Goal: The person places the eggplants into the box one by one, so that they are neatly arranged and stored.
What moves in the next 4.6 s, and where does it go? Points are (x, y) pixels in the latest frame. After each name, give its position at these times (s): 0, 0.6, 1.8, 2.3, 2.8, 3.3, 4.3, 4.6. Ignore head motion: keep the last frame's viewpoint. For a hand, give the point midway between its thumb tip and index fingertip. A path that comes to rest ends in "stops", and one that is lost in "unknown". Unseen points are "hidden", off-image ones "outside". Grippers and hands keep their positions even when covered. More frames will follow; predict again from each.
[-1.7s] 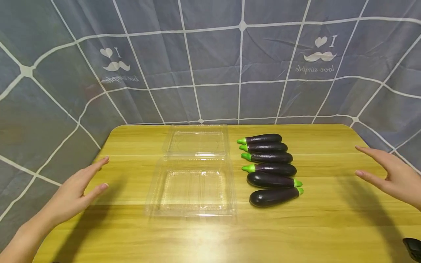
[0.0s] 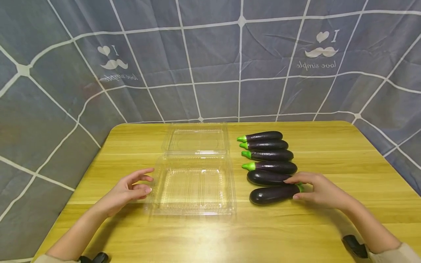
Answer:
dark purple eggplant: (274, 194) (275, 196) (270, 197) (269, 187) (261, 180) (247, 174) (220, 163) (212, 163)
right hand: (287, 191) (285, 195) (281, 198) (281, 190) (272, 183) (257, 176) (230, 164) (221, 163)

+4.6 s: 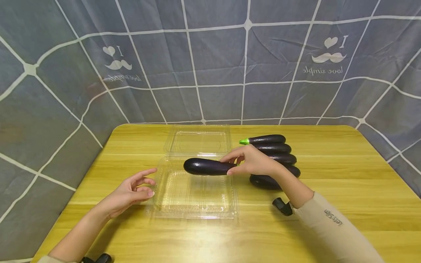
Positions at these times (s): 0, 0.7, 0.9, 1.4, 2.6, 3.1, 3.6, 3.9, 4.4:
dark purple eggplant: (212, 168) (196, 172) (194, 172) (193, 174) stops
right hand: (221, 169) (203, 172) (201, 173) (199, 175) (198, 177) (198, 173) (205, 168) (214, 166) (234, 164)

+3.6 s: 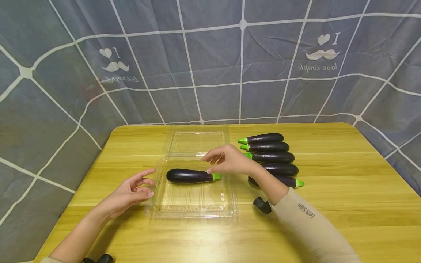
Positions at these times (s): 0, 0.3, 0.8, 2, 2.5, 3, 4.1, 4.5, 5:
right hand: (203, 167) (212, 164) (232, 161) (280, 173) (286, 178) (285, 179) (285, 183) (284, 184) (283, 186)

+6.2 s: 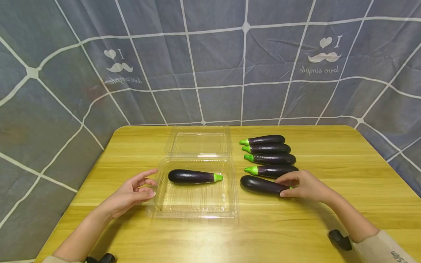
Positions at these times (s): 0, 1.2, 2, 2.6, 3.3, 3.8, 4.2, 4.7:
dark purple eggplant: (266, 186) (267, 183) (260, 180) (246, 178) (221, 179) (203, 182) (195, 186) (194, 187)
right hand: (276, 190) (276, 187) (270, 184) (256, 182) (230, 182) (213, 183) (205, 186) (200, 188)

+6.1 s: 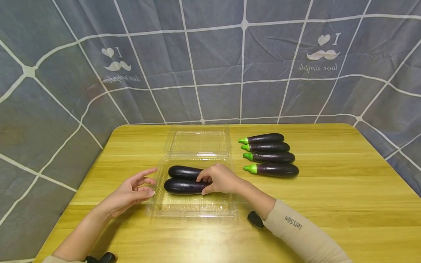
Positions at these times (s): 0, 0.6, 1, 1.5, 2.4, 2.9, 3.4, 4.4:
right hand: (197, 190) (196, 187) (203, 177) (234, 166) (283, 163) (285, 164) (284, 166) (284, 170)

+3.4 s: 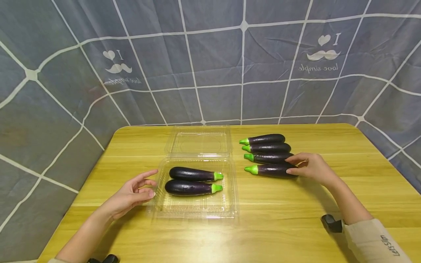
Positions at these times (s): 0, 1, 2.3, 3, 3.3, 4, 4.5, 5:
dark purple eggplant: (274, 170) (275, 172) (272, 174) (272, 171) (271, 171) (264, 167) (254, 168) (242, 170)
right hand: (285, 166) (285, 170) (281, 174) (282, 172) (282, 171) (277, 168) (267, 169) (256, 172)

